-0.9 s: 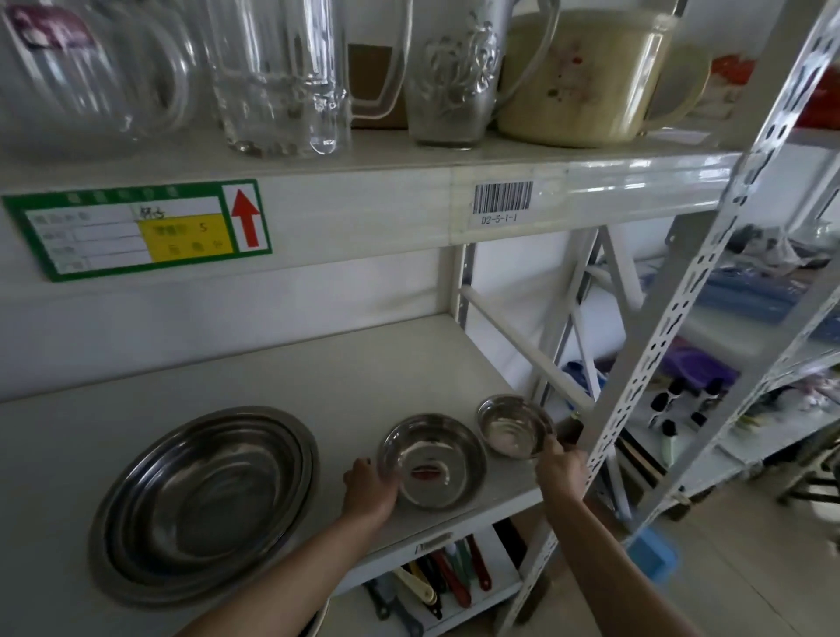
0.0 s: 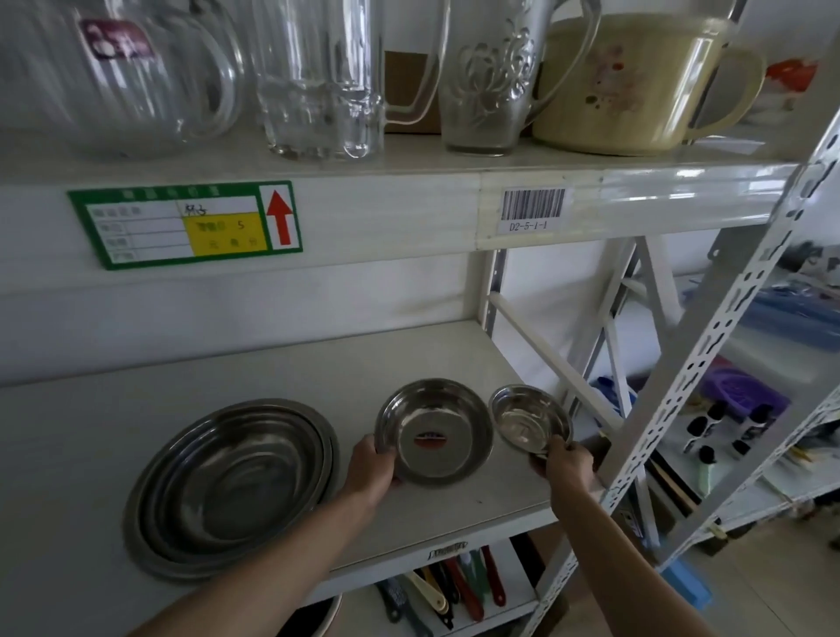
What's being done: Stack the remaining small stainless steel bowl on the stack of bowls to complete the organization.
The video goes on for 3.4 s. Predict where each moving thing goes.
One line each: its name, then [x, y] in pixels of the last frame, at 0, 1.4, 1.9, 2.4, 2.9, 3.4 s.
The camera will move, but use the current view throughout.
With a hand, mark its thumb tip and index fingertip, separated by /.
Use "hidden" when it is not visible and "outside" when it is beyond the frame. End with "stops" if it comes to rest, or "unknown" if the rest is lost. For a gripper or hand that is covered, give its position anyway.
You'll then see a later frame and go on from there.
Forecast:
steel bowl with red sticker: [433, 432] [234, 463] [236, 473] [232, 481] [240, 483] [240, 483]
small stainless steel bowl: [529, 420] [282, 407] [243, 456] [237, 475] stops
left hand: [395, 445]/[399, 446] [187, 482]/[189, 473] [185, 487]/[174, 486] [159, 491]/[164, 491] [197, 474]/[128, 478] [197, 483]/[143, 478]
right hand: [553, 442]/[546, 445] [316, 399]/[308, 418] [275, 429]/[275, 448] [263, 444]/[277, 450] [283, 444]/[328, 417] [277, 451]/[330, 419]

